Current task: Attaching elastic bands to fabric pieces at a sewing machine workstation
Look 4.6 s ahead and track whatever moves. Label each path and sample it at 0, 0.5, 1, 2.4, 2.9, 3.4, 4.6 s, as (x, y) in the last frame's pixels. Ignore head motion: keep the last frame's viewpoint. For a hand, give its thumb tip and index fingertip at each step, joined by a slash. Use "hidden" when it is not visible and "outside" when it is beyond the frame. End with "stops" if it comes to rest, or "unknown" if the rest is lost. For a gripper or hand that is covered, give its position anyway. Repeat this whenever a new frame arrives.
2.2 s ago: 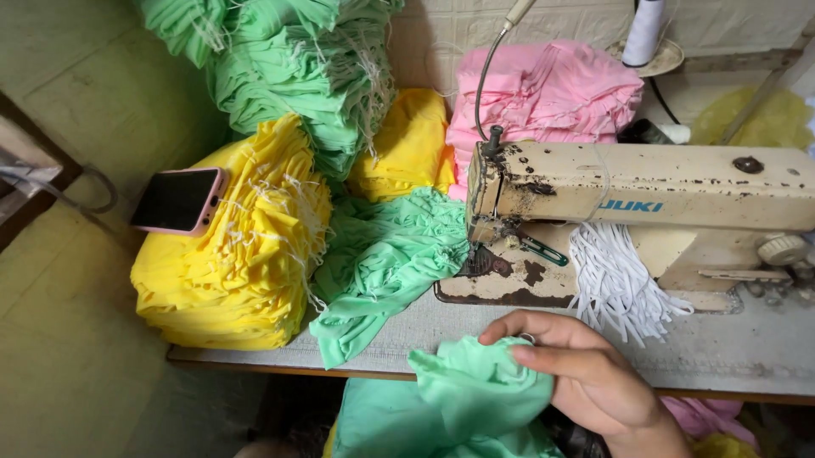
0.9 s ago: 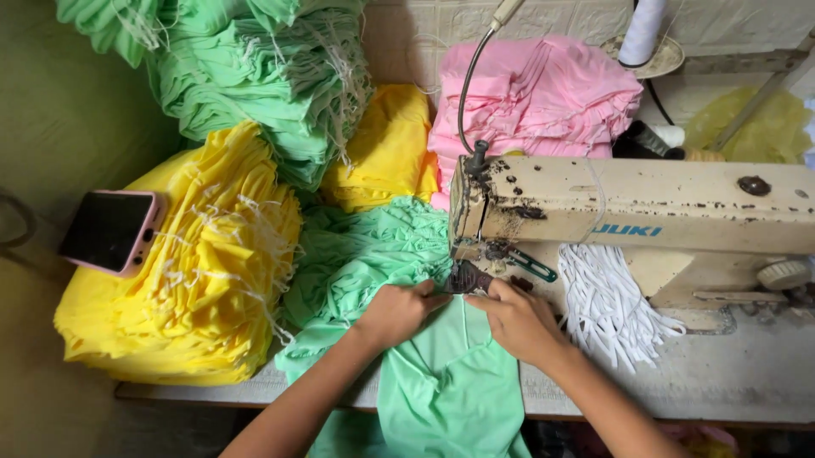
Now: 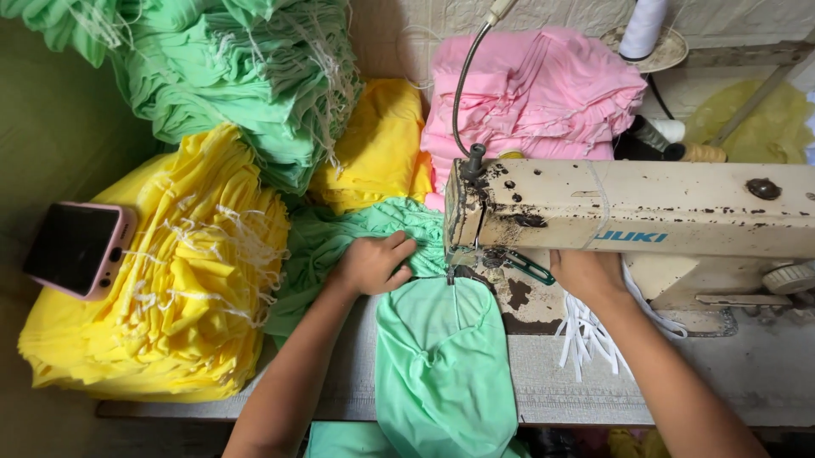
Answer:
white elastic band: hidden hidden (547, 324) (416, 324) (436, 336) (461, 390) (455, 397)
left hand: (407, 266)/(417, 248) (446, 307)/(448, 290) (431, 344)/(431, 363) (296, 289)/(310, 290) (308, 294)/(319, 289) (364, 324)/(371, 339) (441, 381)/(452, 386)
right hand: (544, 249)/(545, 250) (524, 307)/(525, 300) (640, 321)/(646, 319) (562, 376)/(547, 376) (583, 376)/(582, 356) (589, 425)/(589, 417) (466, 386)/(463, 378)

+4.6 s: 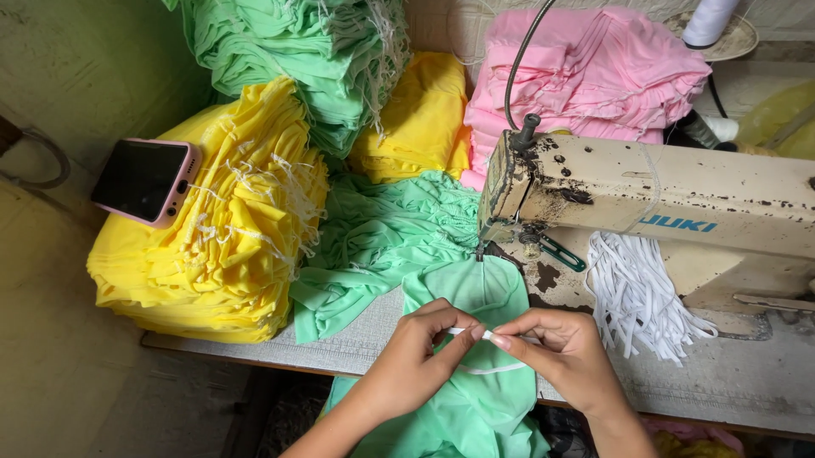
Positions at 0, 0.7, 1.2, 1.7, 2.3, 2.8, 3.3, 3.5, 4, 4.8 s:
mint green fabric piece: (469, 356) (469, 356) (469, 356) (469, 356) (469, 347) (470, 344) (468, 345) (469, 345) (470, 333) (468, 326)
white elastic band: (488, 350) (507, 333) (491, 316) (488, 309) (488, 326) (487, 324) (485, 320) (484, 318) (474, 294) (472, 284)
left hand: (479, 330)/(488, 338) (487, 323)/(491, 334) (492, 309)/(494, 305) (476, 273)/(480, 272) (480, 289)/(480, 287) (480, 284)/(479, 268) (479, 281)/(481, 279) (481, 279)/(478, 279) (471, 260)/(469, 262) (462, 250)/(463, 253)
right hand: (497, 343)/(495, 336) (498, 338)/(499, 327) (503, 310)/(500, 308) (494, 279)/(488, 275) (497, 295)/(493, 289) (498, 293)/(495, 281) (499, 295)/(493, 288) (500, 288)/(495, 286) (511, 286)/(493, 276) (510, 279)/(488, 261)

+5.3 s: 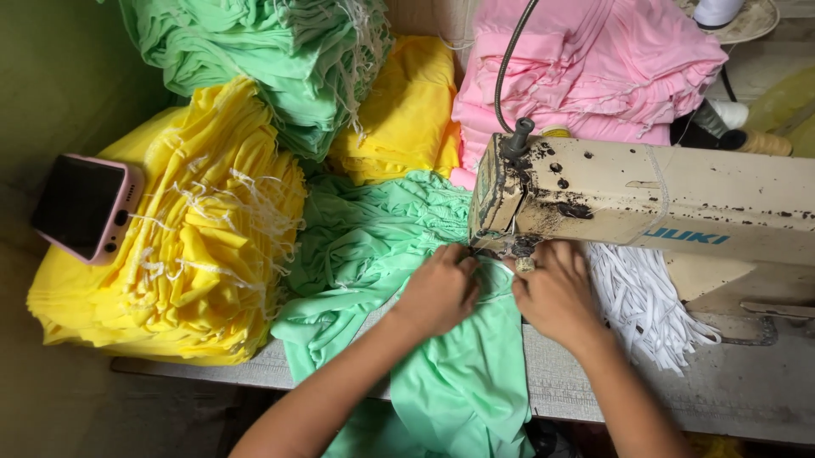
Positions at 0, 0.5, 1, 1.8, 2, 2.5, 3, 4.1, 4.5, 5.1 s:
mint green fabric piece: (461, 356) (464, 359) (466, 359) (467, 358) (466, 355) (430, 333) stops
white elastic band: (490, 286) hidden hidden hidden hidden (460, 278) (456, 284) (461, 288) (464, 290) (470, 293)
green thread snips: (562, 254) (562, 254) (562, 254) (562, 254) (562, 254) (562, 254) (562, 254) (550, 281) (545, 290) (513, 285)
left hand: (479, 287)/(475, 264) (511, 302)/(479, 257) (510, 305)/(483, 261) (524, 310)/(483, 252) (514, 322)/(488, 258) (432, 289)/(477, 273) (430, 285)/(471, 275) (474, 238)/(453, 185) (480, 280)/(485, 256) (467, 262)/(471, 258)
right hand: (518, 283)/(514, 279) (749, 339)/(760, 301) (736, 351)/(726, 320) (719, 354)/(763, 306) (724, 354)/(764, 304) (725, 349)/(765, 306) (566, 273)/(553, 254) (510, 301)/(495, 265) (536, 288)/(548, 264) (505, 294)/(516, 277)

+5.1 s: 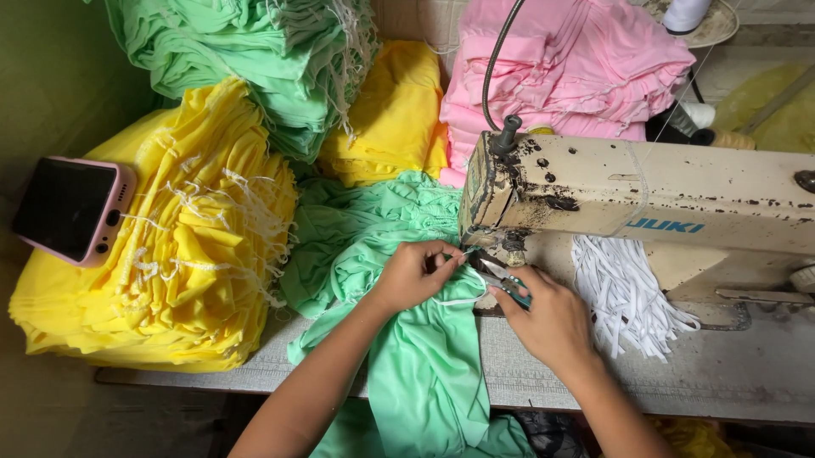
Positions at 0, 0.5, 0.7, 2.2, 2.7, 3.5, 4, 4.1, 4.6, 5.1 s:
mint green fabric piece: (423, 337) (418, 343) (406, 319) (388, 336) (391, 355) (386, 335) (395, 306) (390, 297) (381, 281) (376, 280)
white elastic band: (461, 293) (456, 297) (452, 293) hidden (462, 353) hidden hidden hidden hidden hidden
green thread snips: (503, 282) (495, 274) (554, 275) (568, 286) stops
left hand: (457, 262)/(461, 258) (457, 280)/(458, 276) (471, 420)/(466, 382) (462, 349)/(437, 350) outside/(437, 433) (452, 418)/(473, 359) (415, 409)/(467, 346) (423, 390)/(467, 332) (448, 323)/(460, 270) (470, 333)/(411, 319)
right hand: (495, 292)/(506, 276) (489, 284)/(501, 277) (533, 280)/(552, 255) (460, 434)/(467, 432) (484, 441)/(490, 451) (466, 435)/(454, 421) (472, 407)/(472, 404) (471, 390)/(471, 386) (479, 320)/(466, 312) (470, 319)/(461, 311)

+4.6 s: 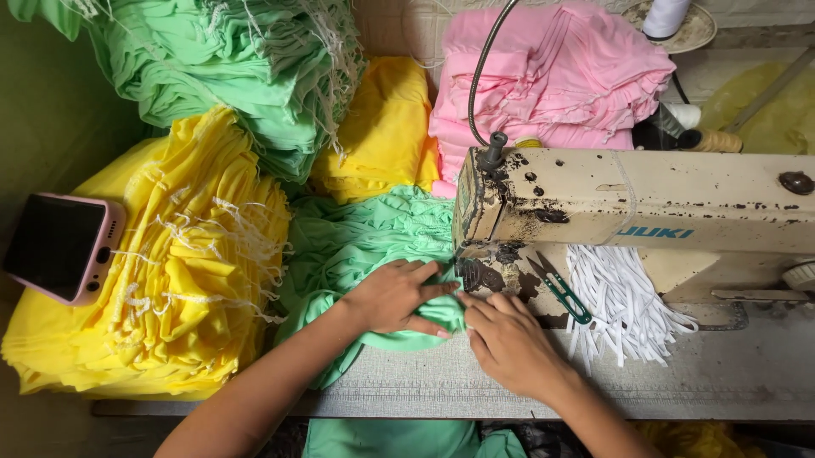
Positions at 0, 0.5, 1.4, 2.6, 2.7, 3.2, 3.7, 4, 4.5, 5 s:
mint green fabric piece: (376, 299) (370, 298) (385, 367) (382, 325) (380, 322) (374, 300) (357, 309) (372, 325) (343, 358) (392, 361)
left hand: (444, 339)/(454, 284) (465, 348)/(406, 336) outside/(455, 427) (430, 437)/(464, 375) (425, 429)/(456, 368) (444, 347)/(451, 298) (461, 327)/(431, 300) (479, 375)/(406, 368) (417, 390)/(410, 401) outside/(458, 407)
right hand: (474, 333)/(462, 325) (465, 333)/(456, 325) (496, 450)/(497, 448) (474, 436)/(468, 432) (473, 429)/(472, 423) (468, 360)/(465, 357) (465, 324)/(463, 322) (446, 419)/(453, 416) (450, 400)/(447, 367) outside

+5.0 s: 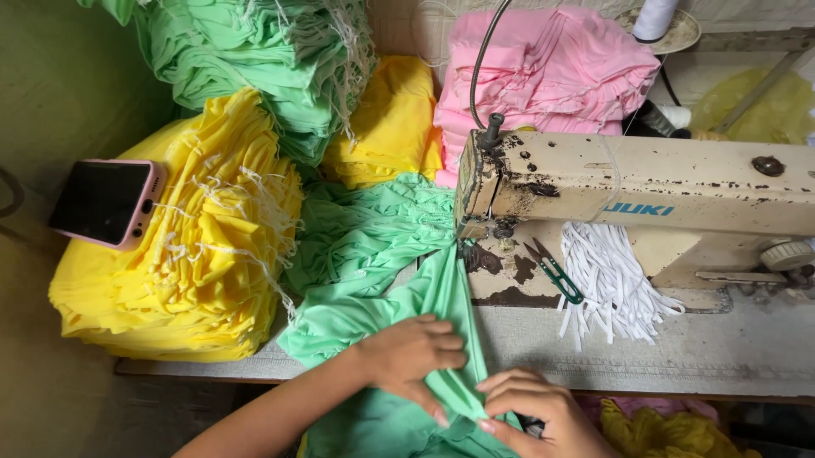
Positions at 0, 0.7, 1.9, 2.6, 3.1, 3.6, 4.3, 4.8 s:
mint green fabric piece: (395, 318) (389, 300) (375, 271) (371, 283) (360, 285) stops
mint green fabric piece: hidden hidden hidden hidden (421, 408) (420, 425) (423, 423) (458, 455)
left hand: (438, 424)/(454, 366) (426, 412)/(464, 360) (447, 325)/(458, 272) (423, 385)/(412, 387) (326, 400)/(317, 422) (316, 408)/(312, 428) (373, 370)/(377, 379) (323, 367)/(313, 385)
right hand: (477, 428)/(477, 421) (458, 422)/(466, 417) (466, 324)/(459, 306) (430, 290)/(445, 268) (450, 429)/(470, 420) outside (460, 367)/(449, 369) (513, 355)/(509, 358)

